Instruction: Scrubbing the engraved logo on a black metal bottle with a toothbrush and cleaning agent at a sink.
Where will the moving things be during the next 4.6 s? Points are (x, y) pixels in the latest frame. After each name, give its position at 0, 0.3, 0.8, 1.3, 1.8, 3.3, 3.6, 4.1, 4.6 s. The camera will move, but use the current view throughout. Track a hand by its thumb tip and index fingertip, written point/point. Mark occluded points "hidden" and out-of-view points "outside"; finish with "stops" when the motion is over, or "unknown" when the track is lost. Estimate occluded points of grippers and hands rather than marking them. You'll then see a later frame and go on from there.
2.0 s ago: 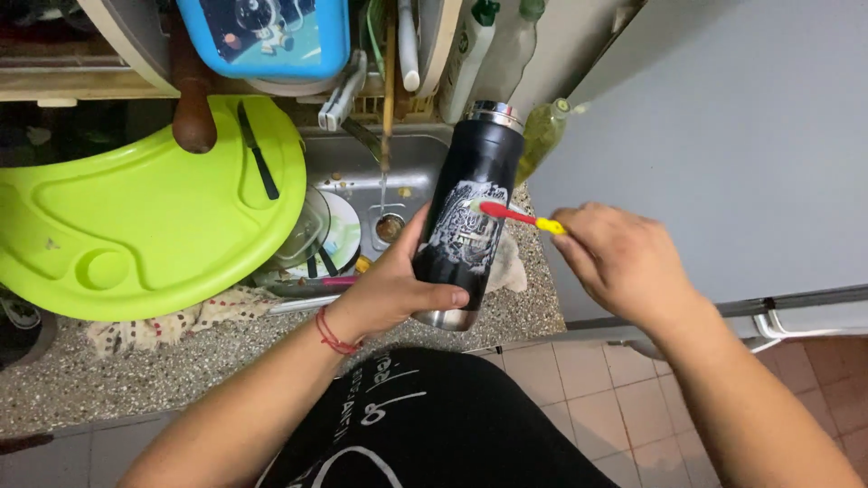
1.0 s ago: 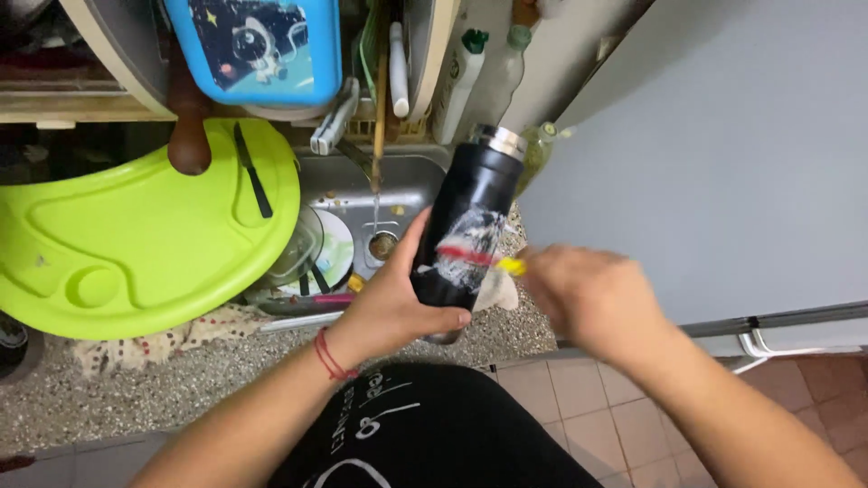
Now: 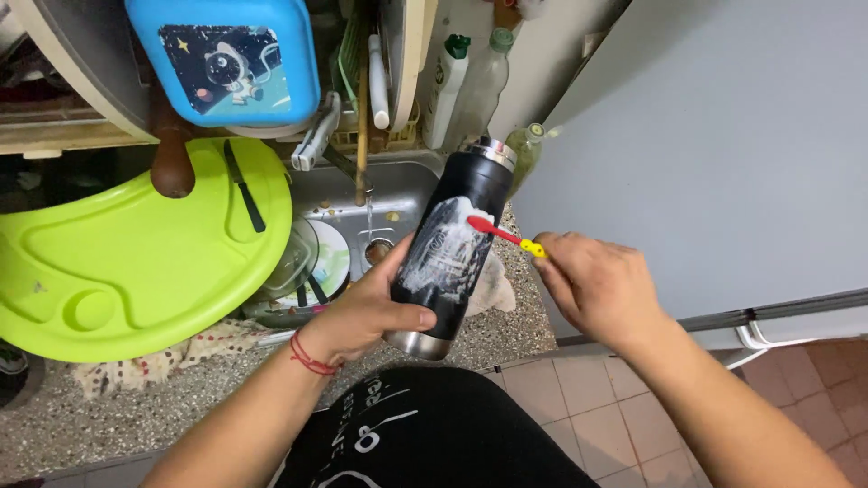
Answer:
black metal bottle: (454, 248) (456, 239) (453, 237) (457, 222) (460, 232) (445, 235) (448, 245) (450, 243) (447, 231)
red and yellow toothbrush: (532, 247) (510, 299) (536, 270) (556, 226) (545, 233) (505, 279) (508, 300) (542, 242) (535, 263)
left hand: (446, 331)/(435, 235) (436, 313)/(441, 228) (418, 313)/(453, 232) (438, 311)/(433, 203) (439, 325)/(440, 210) (420, 328)/(425, 207) (418, 339)/(429, 227) (417, 326)/(434, 230) (413, 324)/(417, 224)
right hand: (538, 264)/(538, 246) (520, 316)/(518, 305) (551, 285)/(551, 277) (563, 240)/(564, 223) (558, 246)/(554, 228) (525, 280)/(537, 293) (518, 310)/(516, 300) (547, 260)/(551, 242) (537, 277)/(535, 255)

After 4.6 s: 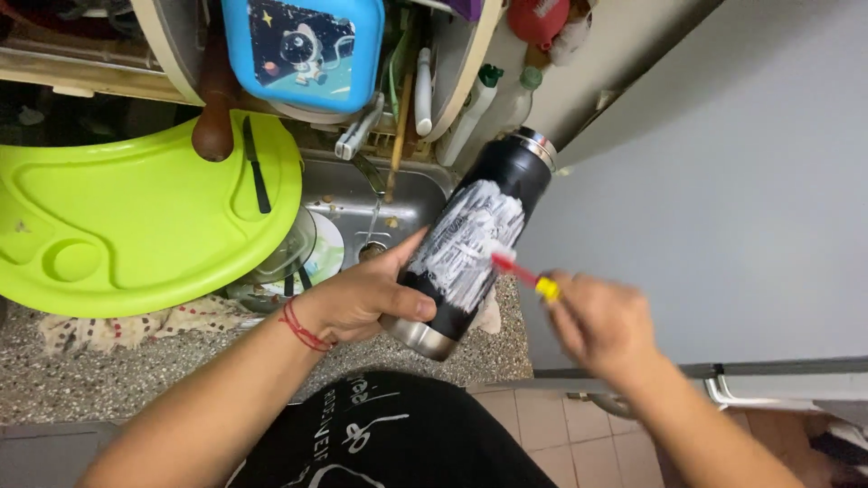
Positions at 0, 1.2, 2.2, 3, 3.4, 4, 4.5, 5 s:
black metal bottle: (475, 243) (481, 219) (479, 255) (496, 245) (497, 239) (496, 236) (496, 234) (498, 242)
red and yellow toothbrush: (545, 287) (496, 307) (558, 286) (539, 309) (575, 258) (532, 278) (553, 248) (566, 245)
left hand: (435, 324)/(441, 233) (466, 332)/(447, 180) (427, 344)/(453, 216) (436, 332)/(483, 218) (448, 324)/(473, 209) (478, 326)/(465, 198) (481, 325)/(463, 194) (480, 329)/(468, 201)
right hand: (546, 301)/(546, 280) (509, 322)/(512, 298) (563, 299)/(559, 276) (549, 311)/(542, 309) (581, 277)/(580, 249) (556, 296)/(550, 298) (557, 269)/(576, 265) (571, 263)/(575, 246)

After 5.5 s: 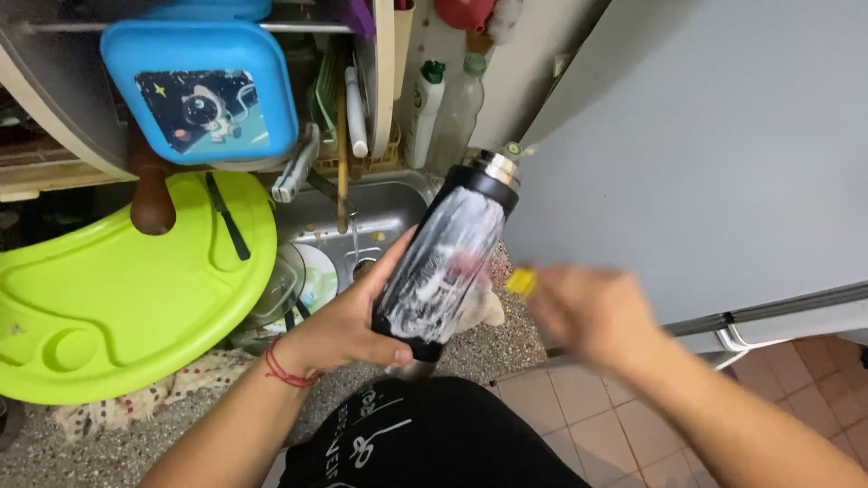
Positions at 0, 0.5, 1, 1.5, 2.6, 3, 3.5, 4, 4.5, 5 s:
black metal bottle: (445, 263) (454, 263) (444, 254) (440, 249) (443, 251) (442, 262) (439, 248) (443, 242) (445, 248) (452, 257)
red and yellow toothbrush: (519, 281) (493, 346) (502, 312) (537, 255) (537, 267) (501, 317) (496, 308) (475, 300) (466, 308) (514, 286)
left hand: (410, 357)/(421, 229) (411, 362)/(426, 238) (415, 353)/(418, 221) (422, 355)/(405, 213) (398, 349)/(423, 227) (394, 352)/(438, 229) (410, 349)/(408, 212) (433, 344)/(407, 206) (434, 344)/(409, 211) (414, 340)/(428, 237)
right hand: (538, 297)/(529, 271) (502, 356)/(496, 333) (519, 316)/(522, 334) (550, 274)/(545, 250) (545, 283)/(547, 268) (508, 325)/(515, 332) (506, 321)/(503, 299) (485, 320)/(492, 299) (479, 326)/(478, 303) (524, 315)/(528, 307)

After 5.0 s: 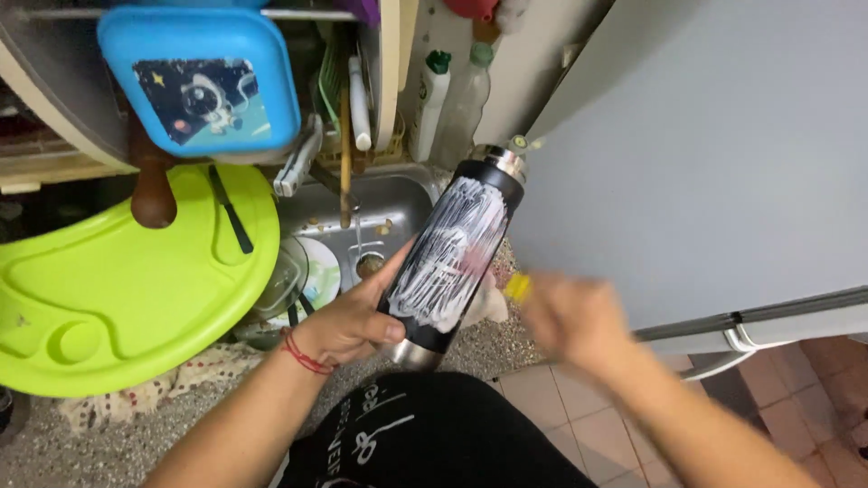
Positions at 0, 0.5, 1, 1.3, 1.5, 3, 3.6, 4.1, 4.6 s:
black metal bottle: (453, 258) (462, 251) (460, 252) (461, 266) (463, 266) (367, 241) (358, 247) (364, 238) (355, 248)
red and yellow toothbrush: (517, 286) (519, 287) (513, 268) (531, 273) (499, 315) (490, 260) (485, 247) stops
left hand: (415, 342)/(430, 237) (438, 336)/(439, 224) (447, 344)/(432, 219) (424, 343)/(433, 235) (425, 344)/(447, 240) (370, 284)/(353, 247) (363, 284)/(345, 252) (363, 281)/(349, 243) (360, 251)/(347, 245)
right hand: (527, 316)/(530, 308) (532, 302)/(533, 294) (531, 284)/(539, 276) (544, 290)/(547, 280) (516, 338)/(516, 328) (491, 258)/(488, 250) (483, 244)/(485, 239) (392, 221)/(369, 230) (374, 227)/(367, 246)

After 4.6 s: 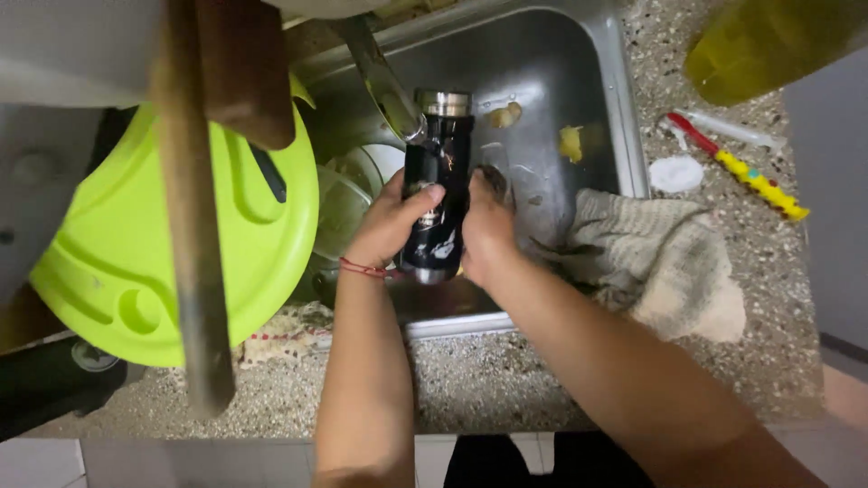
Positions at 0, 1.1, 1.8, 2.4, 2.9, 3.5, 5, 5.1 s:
black metal bottle: (438, 186) (473, 132) (466, 148) (522, 148) (522, 152) (518, 158) (532, 150) (533, 149)
left hand: (448, 191)/(434, 167) (463, 208)/(436, 141) (427, 215)/(416, 161) (489, 206)/(476, 133) (472, 197)/(474, 139) (476, 208)/(468, 146) (472, 196)/(475, 142) (479, 199)/(478, 141)
right hand: (462, 159)/(460, 181) (502, 139)/(499, 107) (523, 138)/(448, 118) (571, 136)/(551, 127) (571, 131)/(552, 136) (567, 122)/(555, 152) (571, 119)/(534, 128) (574, 122)/(535, 130)

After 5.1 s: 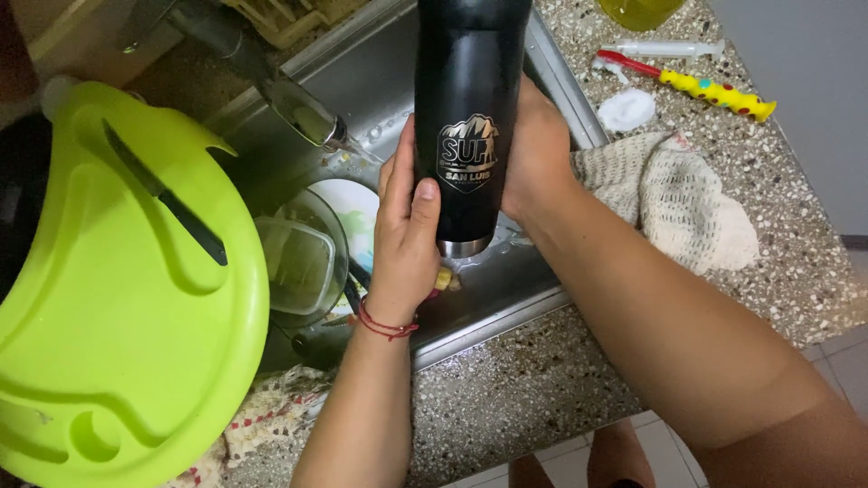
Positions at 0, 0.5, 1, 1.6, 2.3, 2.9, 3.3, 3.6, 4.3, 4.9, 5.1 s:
black metal bottle: (468, 113) (466, 111) (454, 115) (415, 139) (467, 117) (470, 111) (469, 111) (469, 111) (469, 114) (472, 109) (474, 107)
left hand: (425, 181)/(406, 120) (457, 196)/(407, 122) (472, 228)/(405, 125) (421, 235)/(374, 148) (496, 229)/(426, 130) (499, 238)/(430, 129) (502, 254)/(427, 133) (502, 240)/(432, 133) (498, 230)/(436, 142) (499, 229)/(428, 139) (497, 229)/(425, 138)
right hand: (503, 73)/(466, 96) (500, 76)/(456, 100) (489, 89)/(439, 115) (469, 107)/(411, 126) (536, 25)/(449, 69) (533, 8)/(457, 74) (525, 14)/(469, 80) (534, 14)/(465, 69) (534, 20)/(468, 63) (525, 23)/(489, 62) (522, 28)/(486, 68)

